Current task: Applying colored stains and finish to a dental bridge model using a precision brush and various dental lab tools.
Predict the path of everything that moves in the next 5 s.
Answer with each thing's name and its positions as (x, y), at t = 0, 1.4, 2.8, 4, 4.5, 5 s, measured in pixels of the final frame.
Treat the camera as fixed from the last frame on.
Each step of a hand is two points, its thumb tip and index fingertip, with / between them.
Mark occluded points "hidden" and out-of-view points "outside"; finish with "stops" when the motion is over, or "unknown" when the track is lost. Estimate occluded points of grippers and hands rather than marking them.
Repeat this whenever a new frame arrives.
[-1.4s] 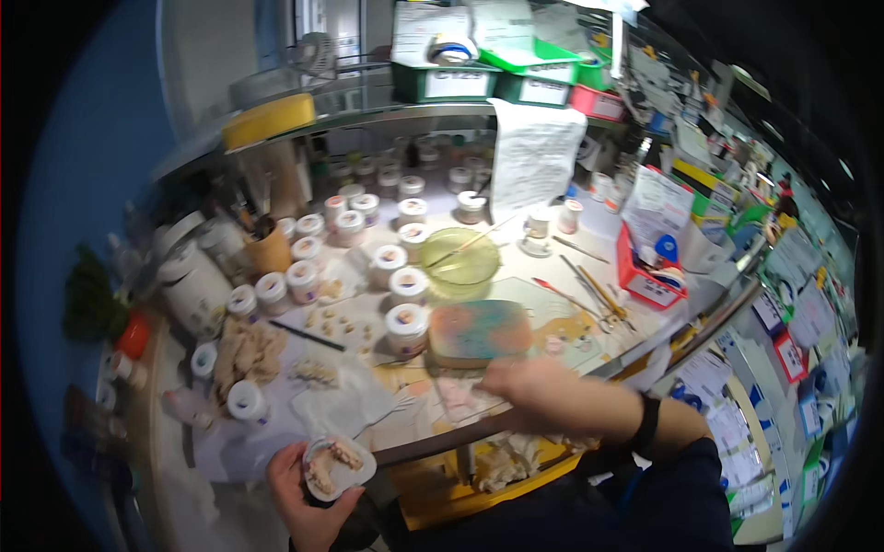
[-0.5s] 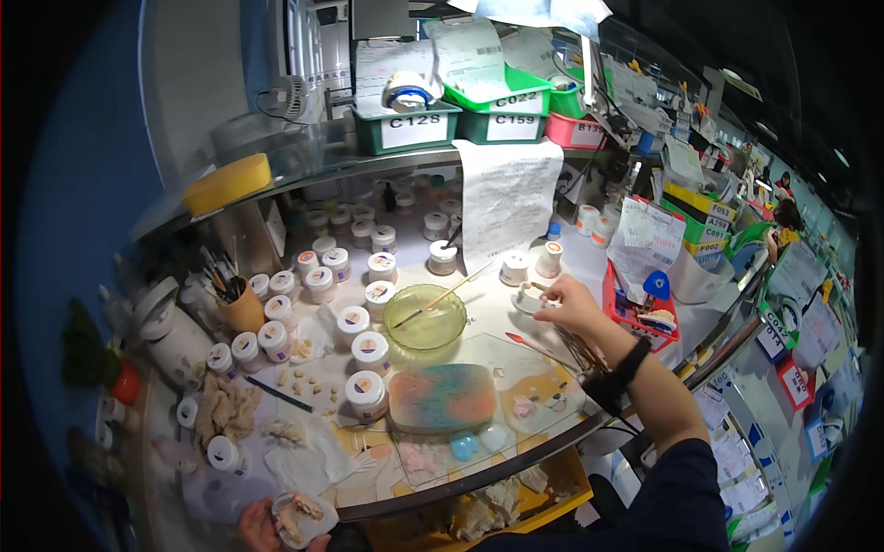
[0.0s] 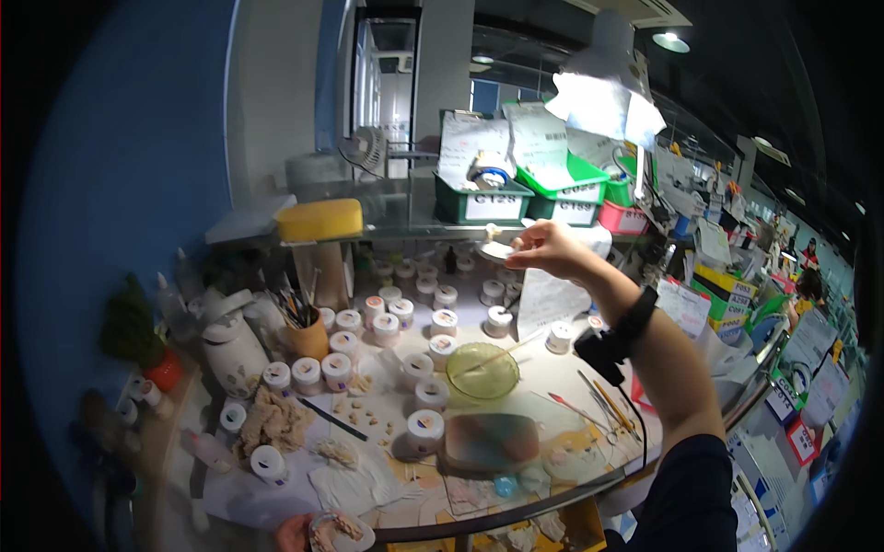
dental arch model on white base: (340, 534) (342, 526) (352, 516) stops
small round white firing tray with crown: (497, 248) (421, 219) (421, 219) hidden hidden hidden
dark-handled carving knife: hidden hidden (641, 361) (427, 522) stops
left hand: outside/(300, 517) (349, 546)/(305, 503) (367, 535)/(313, 487) (384, 525)/(324, 477) (382, 526)/(325, 478) (376, 525)/(322, 474)
right hand: (505, 261)/(516, 255) (686, 390)/(684, 372) (640, 359)/(642, 360) (409, 524)/(404, 514) stops

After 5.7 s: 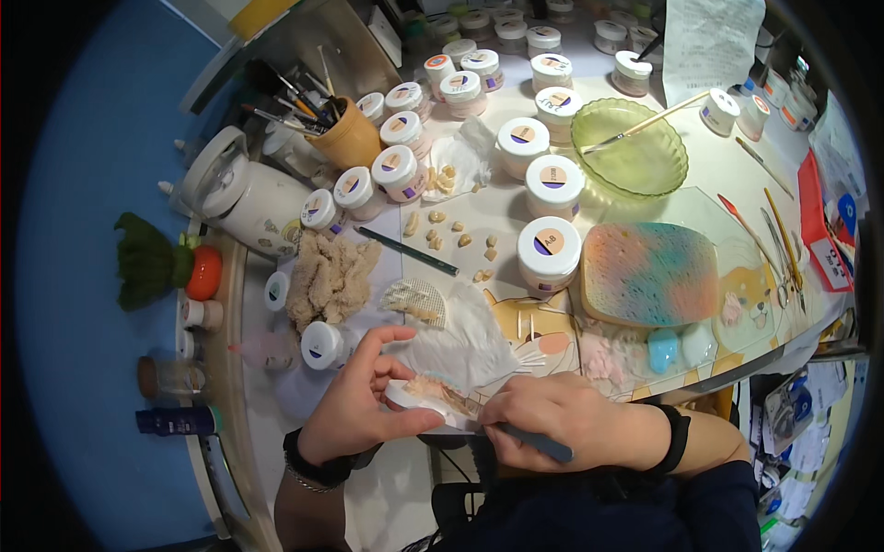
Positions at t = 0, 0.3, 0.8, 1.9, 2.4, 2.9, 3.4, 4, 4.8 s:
dental arch model on white base: (430, 400) (427, 402) (426, 400) (422, 397) (422, 395) (419, 391) (425, 402) (413, 448) (757, 379)
dark-handled carving knife: (517, 432) (512, 436) (509, 438) (500, 440) (500, 437) (498, 437) (539, 427) (616, 398) hidden
left hand: (436, 425)/(409, 337) (430, 426)/(410, 338) (428, 420)/(409, 338) (431, 420)/(413, 336) (425, 419)/(418, 342) (413, 407)/(412, 351) (418, 424)/(416, 360) (424, 496)/(386, 407) (694, 507)/(717, 464)
right hand: (490, 434)/(497, 422) (489, 434)/(495, 422) (496, 434)/(498, 428) (485, 439)/(490, 427) (484, 438)/(492, 424) (480, 436)/(490, 420) (507, 427)/(515, 415) (592, 412)/(582, 416) (774, 384)/(774, 380)

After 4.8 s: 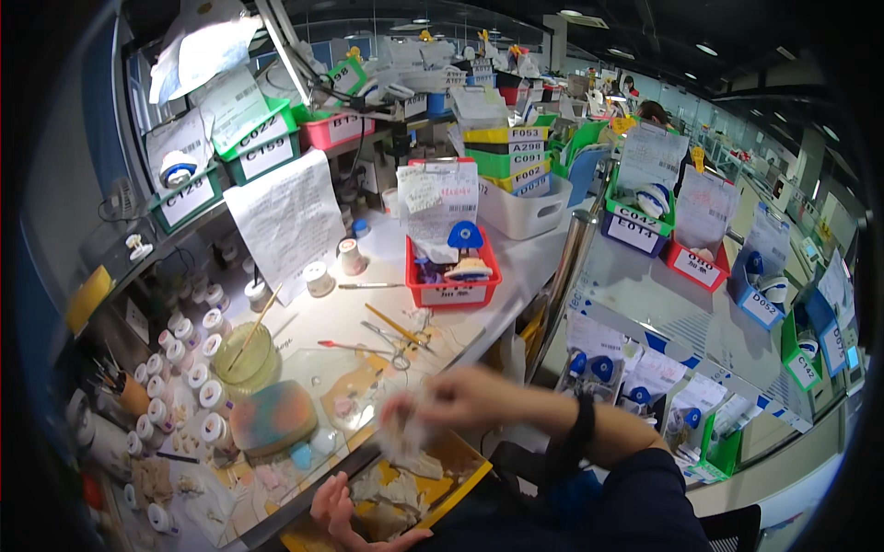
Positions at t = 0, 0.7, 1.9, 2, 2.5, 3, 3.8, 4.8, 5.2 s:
dental arch model on white base: (402, 425) (460, 265) (794, 232) (796, 240) (798, 257) (800, 256) (772, 278) (683, 302) (680, 300)
red bin labeled 014 with work order: (452, 273) (441, 274) (781, 234) (783, 242) (785, 260) (786, 258) (754, 283) (663, 308) (661, 307)
dark-handled carving knife: hidden hidden hidden hidden hidden hidden (788, 334) (718, 311) (734, 322)
left hand: (430, 532)/(351, 492) (360, 507)/(372, 499) (277, 487)/(308, 500) (277, 488)/(307, 502) (276, 489)/(310, 510) (280, 490)/(313, 510) unknown
right hand: (421, 416)/(436, 412) (478, 271)/(485, 282) (804, 243)/(799, 259) (807, 254)/(802, 269) (809, 280)/(802, 290) (813, 276)/(804, 287) (788, 298)/(780, 309) (709, 308)/(702, 321) (710, 305)/(707, 309)

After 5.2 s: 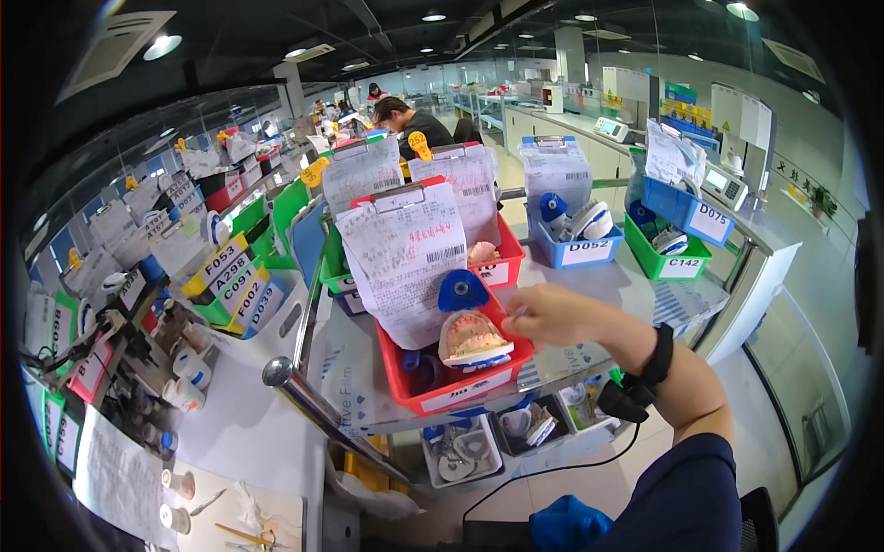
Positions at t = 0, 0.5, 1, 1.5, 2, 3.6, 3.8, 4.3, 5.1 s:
dental arch model on white base: (474, 338) (507, 269) hidden hidden hidden hidden hidden hidden hidden
red bin labeled 014 with work order: (456, 363) (486, 301) (577, 175) (575, 184) (582, 184) (582, 184) (582, 184) hidden hidden
dark-handled carving knife: (560, 315) (597, 311) hidden hidden hidden hidden hidden hidden hidden
right hand: (515, 320)/(516, 319) (549, 265)/(537, 274) (579, 143)/(597, 159) (580, 155)/(593, 164) (294, 489)/(266, 484) outside outside unknown

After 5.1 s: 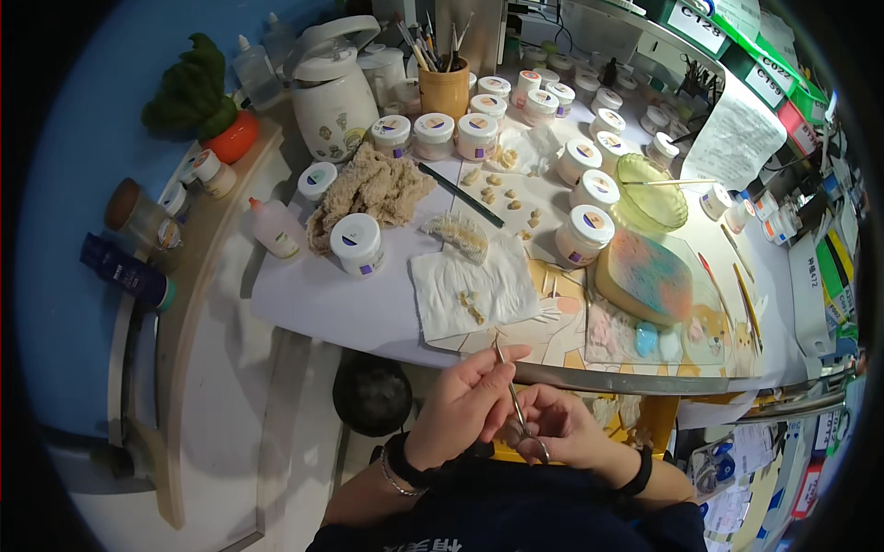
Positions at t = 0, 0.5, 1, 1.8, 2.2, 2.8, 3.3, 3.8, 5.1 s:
steel locking forceps: (518, 407) (509, 385) (505, 381) (526, 367) (527, 360) (530, 360) (557, 401) (579, 414) (570, 420)
wooden-handled precision brush: (668, 182) (668, 182) (668, 182) (668, 182) (668, 182) (668, 182) (668, 182) (668, 182) (729, 357)
small ceramic dental crown: (479, 319) (479, 319) (479, 319) (479, 319) (479, 319) (484, 317) (520, 338) (575, 361) (559, 383)
left hand: (507, 361)/(532, 357) (503, 361)/(524, 367) (501, 355)/(521, 366) (515, 357)/(536, 368) (515, 349)/(539, 360) (516, 348)/(541, 363) (533, 367)/(559, 375) (583, 387)/(593, 388) (572, 407)/(577, 400)
right hand: (522, 445)/(508, 407) (534, 412)/(496, 403) (527, 407)/(490, 399) (542, 389)/(525, 388) (548, 371)/(534, 386) (541, 381)/(536, 392) (559, 457)/(550, 420) (733, 293)/(719, 274) (733, 367)/(730, 360)

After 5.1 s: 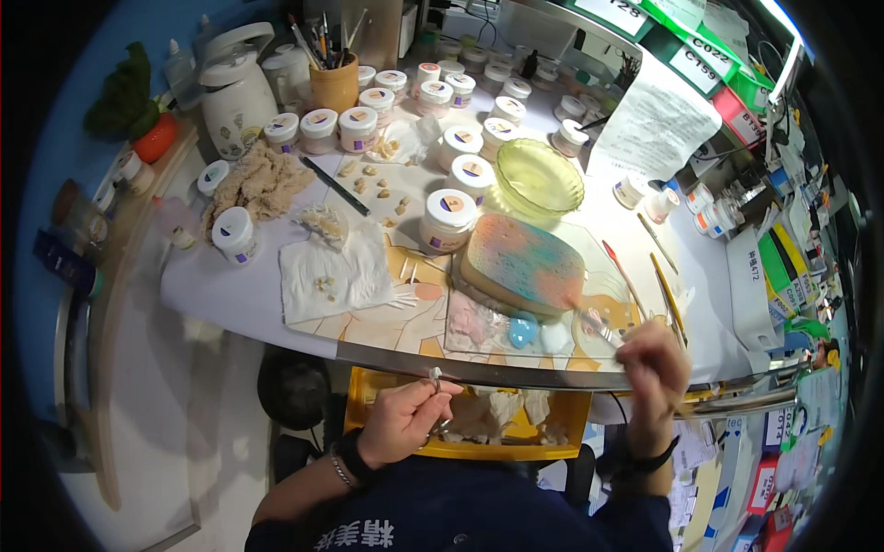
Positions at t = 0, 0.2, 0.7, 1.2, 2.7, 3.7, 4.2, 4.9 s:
steel locking forceps: (439, 411) (453, 409) (457, 404) (452, 402) stops
wooden-handled precision brush: (628, 352) (558, 431) (543, 412) (531, 408) (520, 444) stops
right hand: (631, 363)/(625, 355) (536, 416)/(525, 393) (513, 390)/(509, 374) (499, 384)/(495, 365) (479, 417)/(477, 406) stops

